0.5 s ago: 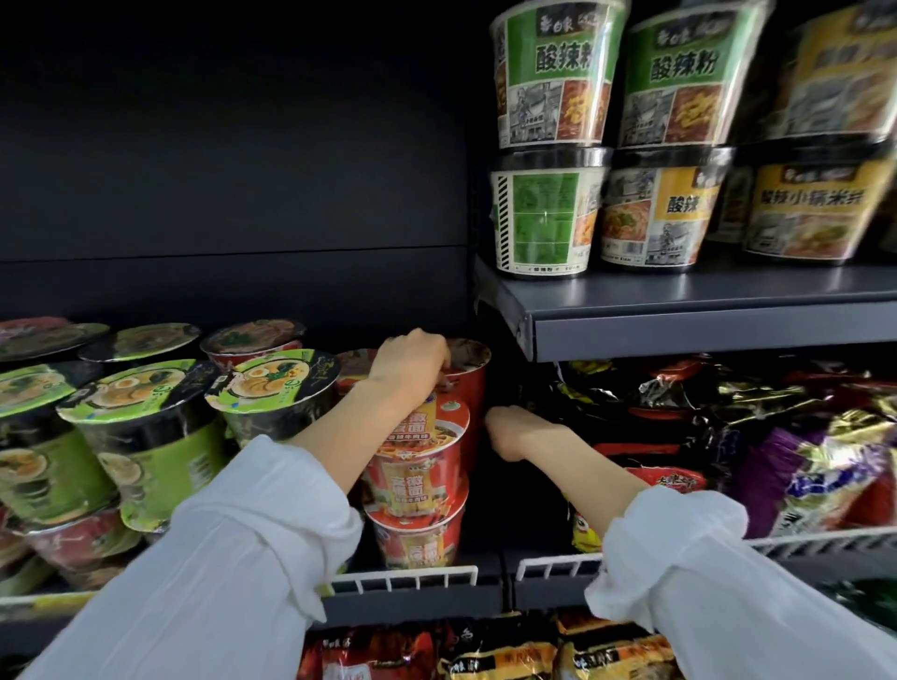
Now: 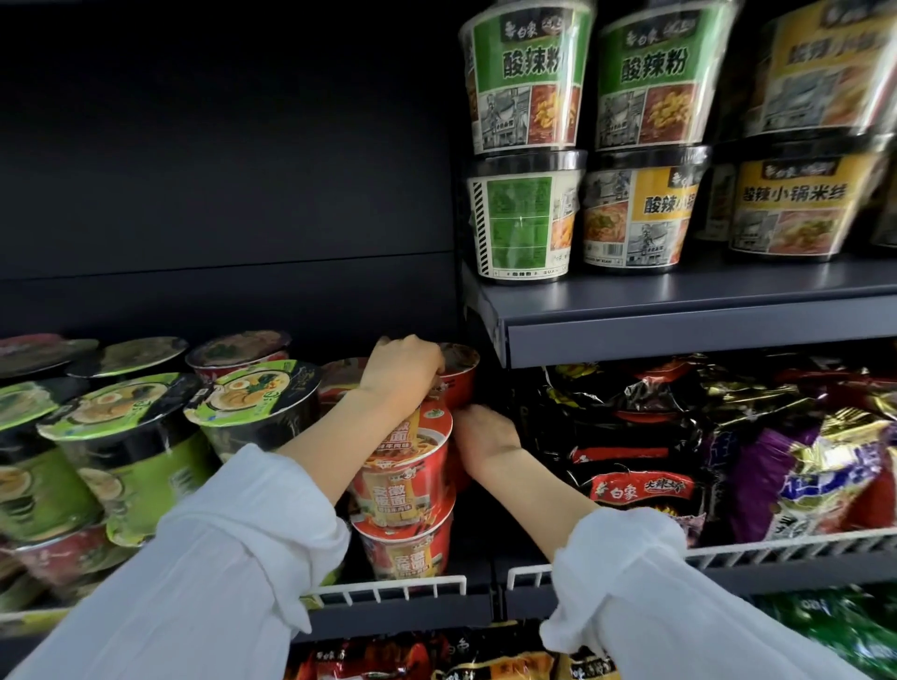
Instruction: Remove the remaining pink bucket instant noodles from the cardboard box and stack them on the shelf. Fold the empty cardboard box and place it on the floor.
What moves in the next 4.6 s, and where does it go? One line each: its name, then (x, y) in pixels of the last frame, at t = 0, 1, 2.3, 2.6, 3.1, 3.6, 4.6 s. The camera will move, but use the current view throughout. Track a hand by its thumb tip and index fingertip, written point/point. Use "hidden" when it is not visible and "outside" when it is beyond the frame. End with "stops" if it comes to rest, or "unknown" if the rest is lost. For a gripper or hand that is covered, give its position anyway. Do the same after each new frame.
pink-red instant noodle bucket: (450, 377) (446, 370) (445, 382) (446, 382) (435, 386) (426, 382) (432, 389)
left hand: (428, 365)/(439, 364) (408, 363)/(417, 374) (415, 365)/(424, 377) (423, 378)/(433, 371) (399, 375)/(413, 369) (393, 377)/(392, 369) outside
right hand: (466, 420)/(456, 419) (474, 434)/(466, 434) (477, 434)/(477, 425) (466, 430)/(480, 411) (442, 373)/(444, 375) (431, 370)/(438, 357) outside

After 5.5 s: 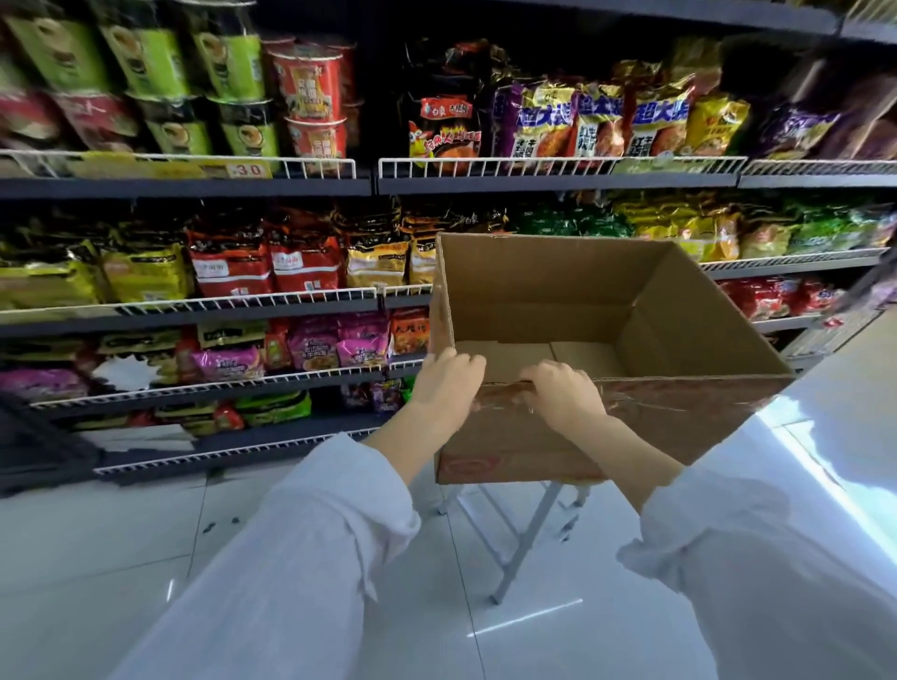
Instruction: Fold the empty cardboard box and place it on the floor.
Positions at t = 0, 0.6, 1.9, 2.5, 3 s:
open brown cardboard box: (589, 358) (247, 451) outside outside outside
left hand: (467, 394)/(472, 364) (98, 444)/(73, 409) outside outside outside
right hand: (520, 389)/(521, 380) (106, 438)/(122, 431) outside outside outside

